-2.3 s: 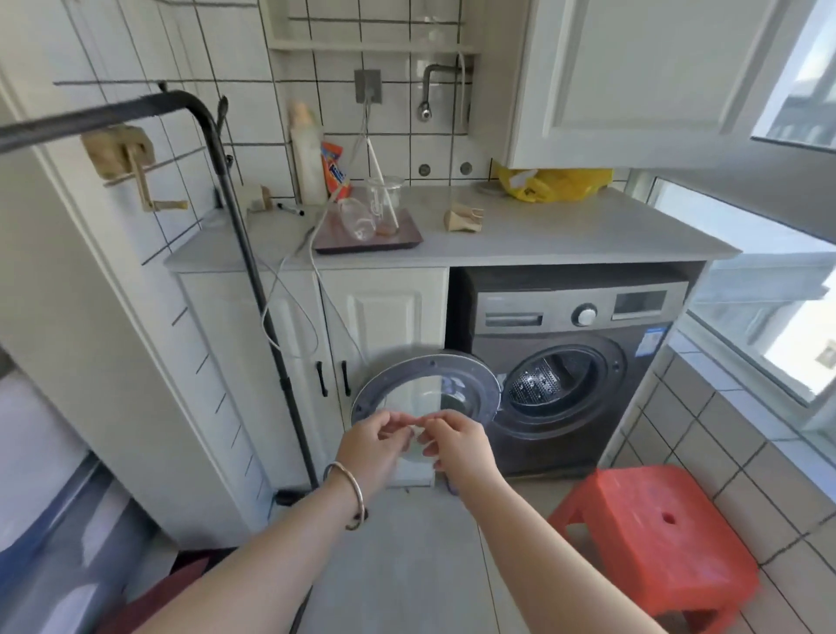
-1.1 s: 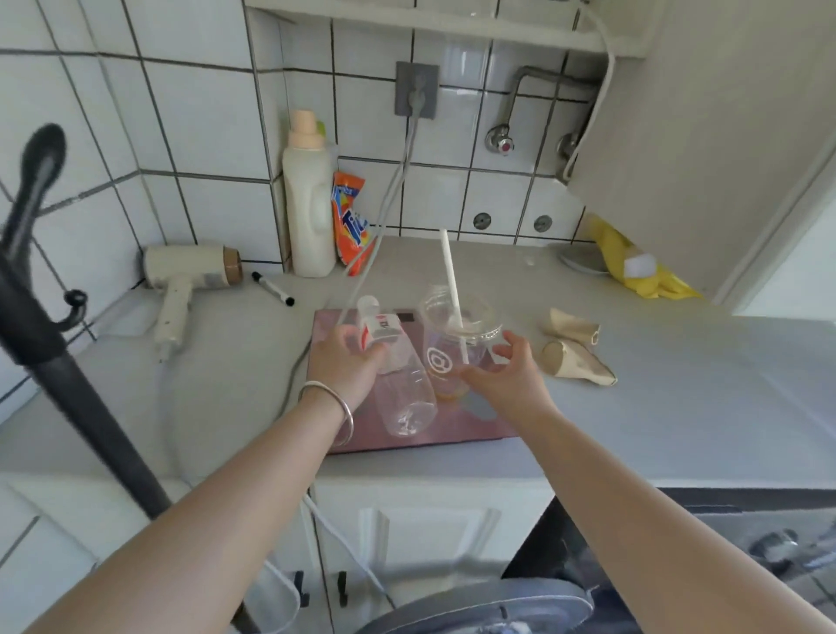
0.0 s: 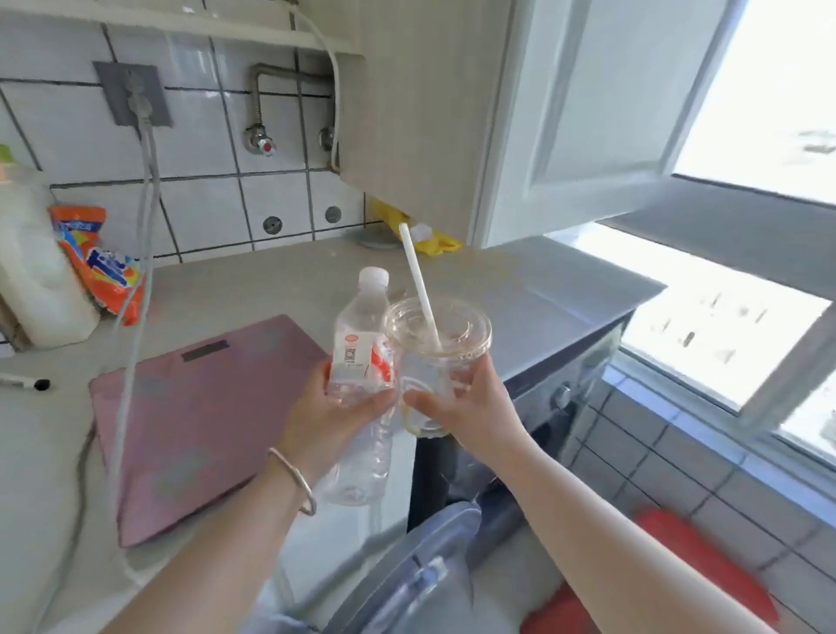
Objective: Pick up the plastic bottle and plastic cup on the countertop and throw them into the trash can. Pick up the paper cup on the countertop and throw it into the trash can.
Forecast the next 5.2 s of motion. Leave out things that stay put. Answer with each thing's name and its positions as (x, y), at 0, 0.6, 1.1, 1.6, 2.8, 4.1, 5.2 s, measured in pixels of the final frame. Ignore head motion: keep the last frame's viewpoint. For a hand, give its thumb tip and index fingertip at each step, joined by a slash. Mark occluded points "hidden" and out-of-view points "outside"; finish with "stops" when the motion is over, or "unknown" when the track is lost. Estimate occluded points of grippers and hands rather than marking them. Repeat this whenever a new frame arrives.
clear plastic water bottle: (361, 390) outside outside outside outside hidden hidden
clear plastic cup with straw: (435, 366) outside hidden outside outside hidden hidden
left hand: (404, 392)/(369, 369) outside outside outside outside outside (392, 375)/(402, 371)
right hand: (395, 393)/(439, 342) outside outside outside outside outside (454, 372)/(446, 374)

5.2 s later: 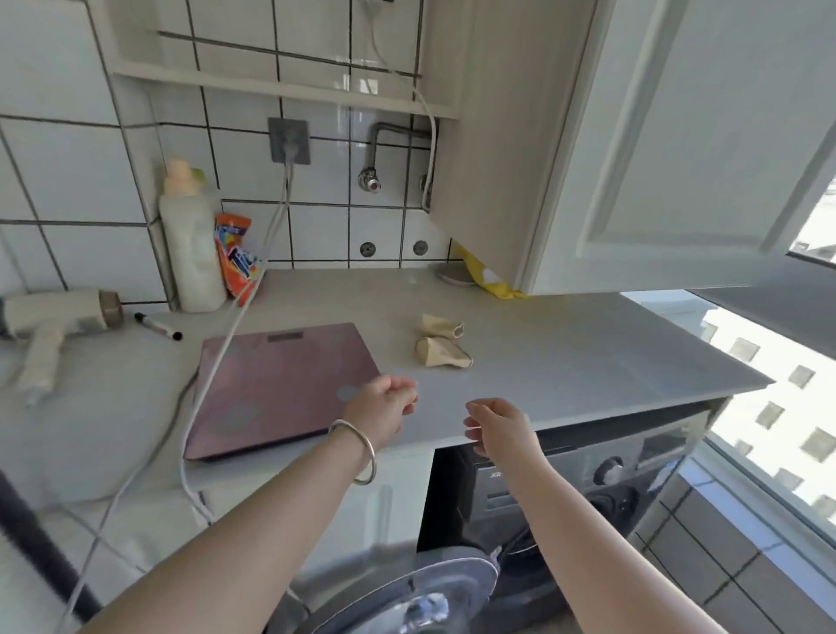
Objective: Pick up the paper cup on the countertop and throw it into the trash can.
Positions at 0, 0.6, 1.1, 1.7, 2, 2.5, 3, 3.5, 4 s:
crushed beige paper cup: (441, 327) (441, 327) (447, 327) (453, 327) (484, 338) (726, 476) outside hidden outside
crushed beige paper cup: (443, 353) (443, 353) (430, 358) (456, 361) (517, 378) (805, 569) outside hidden hidden
left hand: (412, 390)/(420, 388) (439, 310)/(442, 306) (467, 315)/(452, 305) (458, 330)/(452, 319) (490, 337)/(488, 329) (740, 490)/(730, 446) outside unknown
right hand: (472, 404)/(465, 405) (437, 339)/(455, 333) (422, 335)/(449, 327) (446, 357)/(468, 331) (507, 373)/(534, 352) (794, 553)/outside outside unknown

